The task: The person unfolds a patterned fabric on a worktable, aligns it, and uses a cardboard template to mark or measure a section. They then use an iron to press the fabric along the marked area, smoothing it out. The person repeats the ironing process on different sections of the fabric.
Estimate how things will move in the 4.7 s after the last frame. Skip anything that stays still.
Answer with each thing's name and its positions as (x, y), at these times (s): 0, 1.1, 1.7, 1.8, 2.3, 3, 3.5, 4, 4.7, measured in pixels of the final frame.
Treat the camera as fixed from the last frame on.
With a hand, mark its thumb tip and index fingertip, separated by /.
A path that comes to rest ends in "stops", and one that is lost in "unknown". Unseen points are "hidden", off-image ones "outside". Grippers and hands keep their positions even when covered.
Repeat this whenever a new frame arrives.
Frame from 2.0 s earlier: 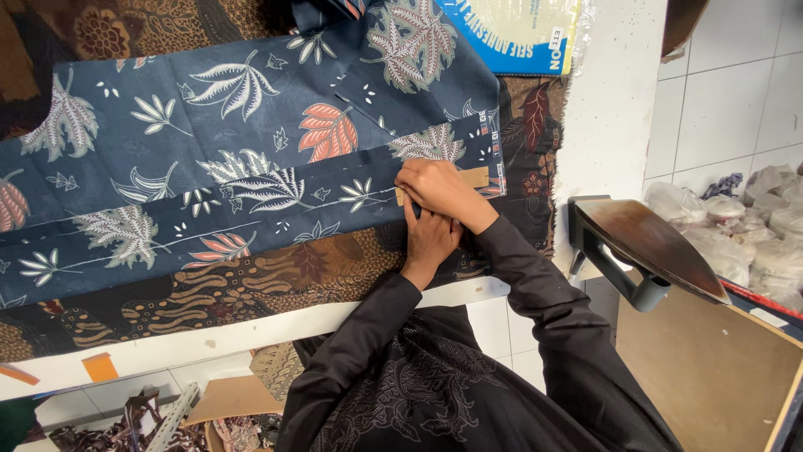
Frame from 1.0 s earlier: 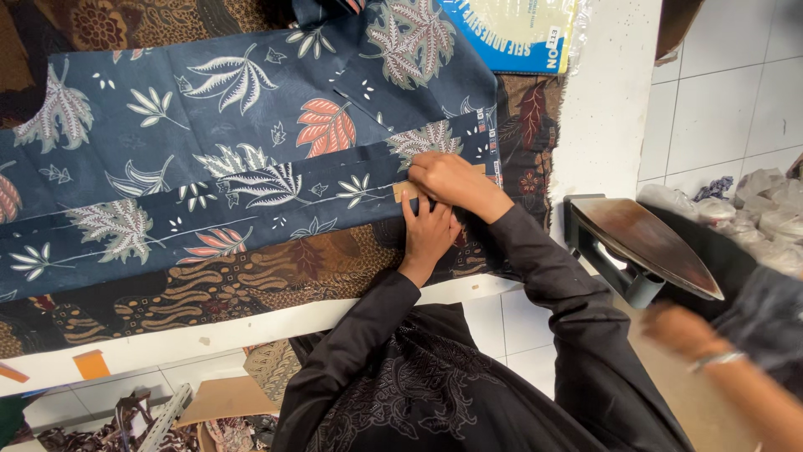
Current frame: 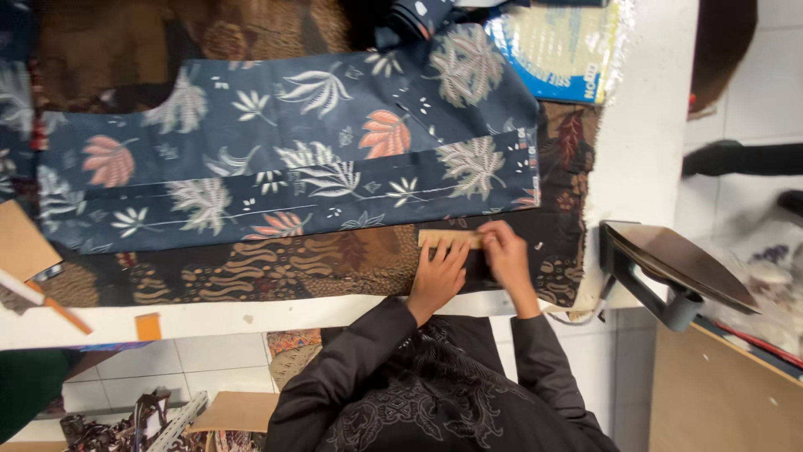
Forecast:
blue leaf-patterned fabric: (307, 153) (307, 153) (306, 147) (318, 150) (315, 144) (319, 151) (322, 166) (337, 181) (312, 170)
cardboard template strip: (452, 239) (388, 291) (481, 188) (585, 148) (665, 136) (648, 152) stops
left hand: (462, 269)/(466, 239) (392, 302)/(396, 292) (379, 274)/(372, 255) (344, 242)/(337, 224) (282, 202)/(276, 184) (233, 256)/(243, 243) (203, 215)/(196, 188) (219, 217)/(204, 182) (174, 245)/(166, 237)
right hand: (487, 233)/(481, 221) (408, 228)/(415, 217) (514, 207)/(515, 212) (596, 172)/(590, 184) (598, 147)/(614, 136) (516, 256)/(496, 241) (486, 181)/(482, 153) (464, 185)/(473, 171) (515, 234)/(525, 228)

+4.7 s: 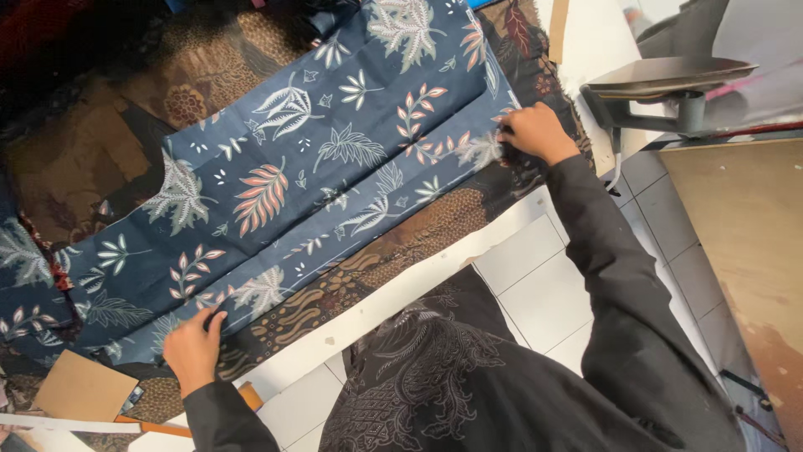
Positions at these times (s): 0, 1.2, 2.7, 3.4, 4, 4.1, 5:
blue leaf-patterned fabric: (301, 188) (309, 159) (315, 158) (309, 160) (318, 152) (318, 151) (318, 159)
gray clothes iron: (659, 90) (659, 90) (659, 90) (659, 90) (644, 72) (636, 87) (625, 101)
left hand: (224, 317)/(214, 314) (474, 193)/(459, 162) (454, 167)/(496, 141) (464, 148)/(496, 141) (474, 152)/(523, 132) (481, 148)/(526, 130) (479, 148)/(532, 127)
right hand: (499, 141)/(504, 131) (532, 149)/(522, 131) (523, 150)/(521, 125) (576, 151)/(593, 134) (650, 70)/(679, 71) (627, 87)/(659, 77) (614, 105)/(634, 87)

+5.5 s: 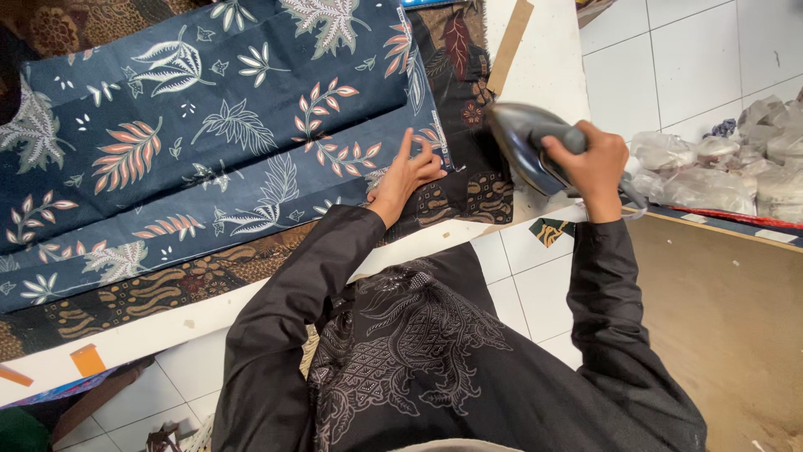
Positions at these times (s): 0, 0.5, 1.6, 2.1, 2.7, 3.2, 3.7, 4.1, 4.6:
blue leaf-patterned fabric: (203, 157) (180, 148) (205, 178) (205, 178) (204, 187) (206, 192) (210, 188) (218, 182) (214, 187)
gray clothes iron: (537, 151) (545, 145) (583, 167) (591, 182) (464, 189) (453, 183) (438, 192) (422, 197) (389, 204)
left hand: (381, 182)/(443, 171) (422, 168)/(427, 164) (260, 286)/(257, 292) (351, 217)/(347, 205) (378, 218)/(364, 202) (381, 219)/(366, 202) (352, 225)/(336, 214) (322, 238)/(307, 226) (316, 241)/(301, 226)
right hand: (550, 138)/(577, 146) (579, 176)/(586, 165) (603, 208)/(591, 188) (624, 208)/(620, 195) (446, 207)/(467, 186) (438, 206)/(454, 184) (422, 216)/(435, 195) (401, 225)/(415, 201) (369, 233)/(386, 208)

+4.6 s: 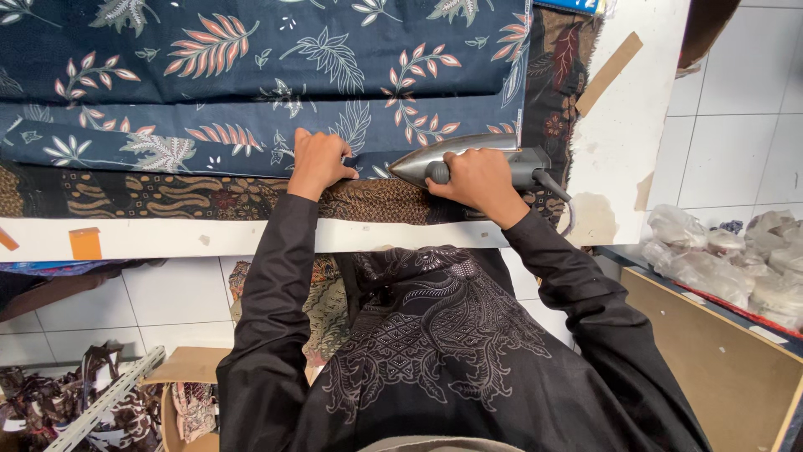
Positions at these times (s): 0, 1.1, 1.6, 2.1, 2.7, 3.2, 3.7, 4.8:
blue leaf-patterned fabric: (270, 78) (275, 91) (259, 88) (254, 76) (242, 80) (215, 80) (189, 86) (107, 99)
gray clothes iron: (462, 163) (385, 168) (340, 174) (306, 169) (262, 174) (218, 174) (178, 171) (127, 173)
left hand: (356, 177)/(347, 156) (250, 179)/(236, 157) (246, 180)/(233, 161) (203, 182)/(189, 162) (201, 177)/(189, 155) (112, 175)/(93, 157) (115, 178)/(97, 162) (22, 186)/outside
right hand: (428, 184)/(453, 167) (355, 184)/(383, 170) (306, 189)/(332, 173) (279, 190)/(304, 173) (234, 191)/(262, 175) (191, 190)/(218, 174) (154, 188)/(179, 174) (104, 196)/(129, 178)

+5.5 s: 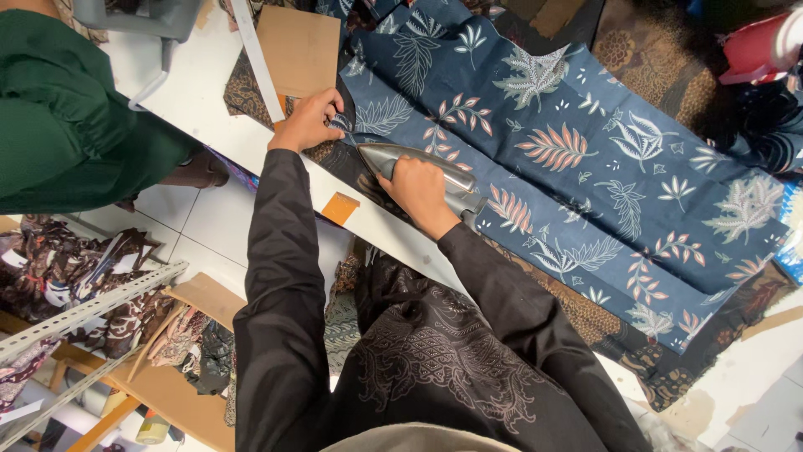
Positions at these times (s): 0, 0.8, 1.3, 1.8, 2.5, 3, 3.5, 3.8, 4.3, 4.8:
blue leaf-patterned fabric: (565, 188) (565, 191) (556, 193) (556, 193) (556, 193) (556, 193) (556, 193) (556, 193) (578, 193) (597, 206)
gray clothes iron: (417, 173) (449, 192) (408, 166) (613, 280) (771, 384) (784, 403) stops
brown batik cloth: (521, 269) (521, 269) (521, 269) (521, 269) (521, 269) (510, 300) (473, 274) (487, 279) (502, 268) (502, 268)
left hand: (342, 138)/(336, 112) (359, 144)/(341, 124) (322, 132)/(318, 126) (333, 128)/(326, 132) (333, 121)/(300, 131) (324, 140)/(320, 158) (315, 163)/(306, 181) (317, 161)/(312, 179) (365, 112)/(326, 99) (398, 83)/(358, 55)
right hand: (378, 177)/(405, 174) (414, 192)/(443, 186) (367, 175)/(390, 169) (638, 261)/(635, 274) (718, 367)/(739, 389) (660, 346)/(684, 378) unknown

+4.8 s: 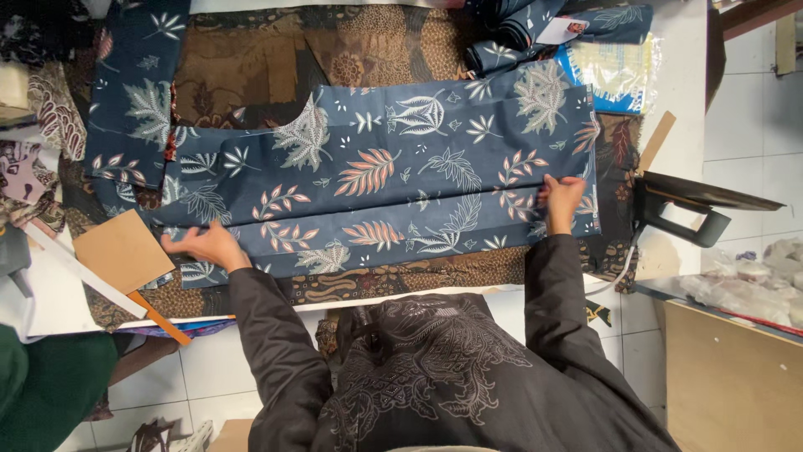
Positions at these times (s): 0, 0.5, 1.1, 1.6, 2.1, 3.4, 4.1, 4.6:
blue leaf-patterned fabric: (395, 186) (392, 182) (386, 191) (392, 179) (398, 151) (392, 171) (376, 165) (380, 172)
left hand: (213, 218)/(165, 227) (294, 178)/(288, 152) (284, 175)/(284, 143) (259, 226)/(257, 215) (107, 151)/(118, 139) (183, 277)/(200, 264) (167, 277)/(168, 267) (151, 201)/(146, 205)
right hand: (549, 172)/(563, 176) (490, 135)/(481, 107) (509, 154)/(508, 136) (554, 217)/(547, 200) (625, 66)/(615, 58) (573, 190)/(555, 178) (568, 195)/(552, 189) (550, 166)/(557, 149)

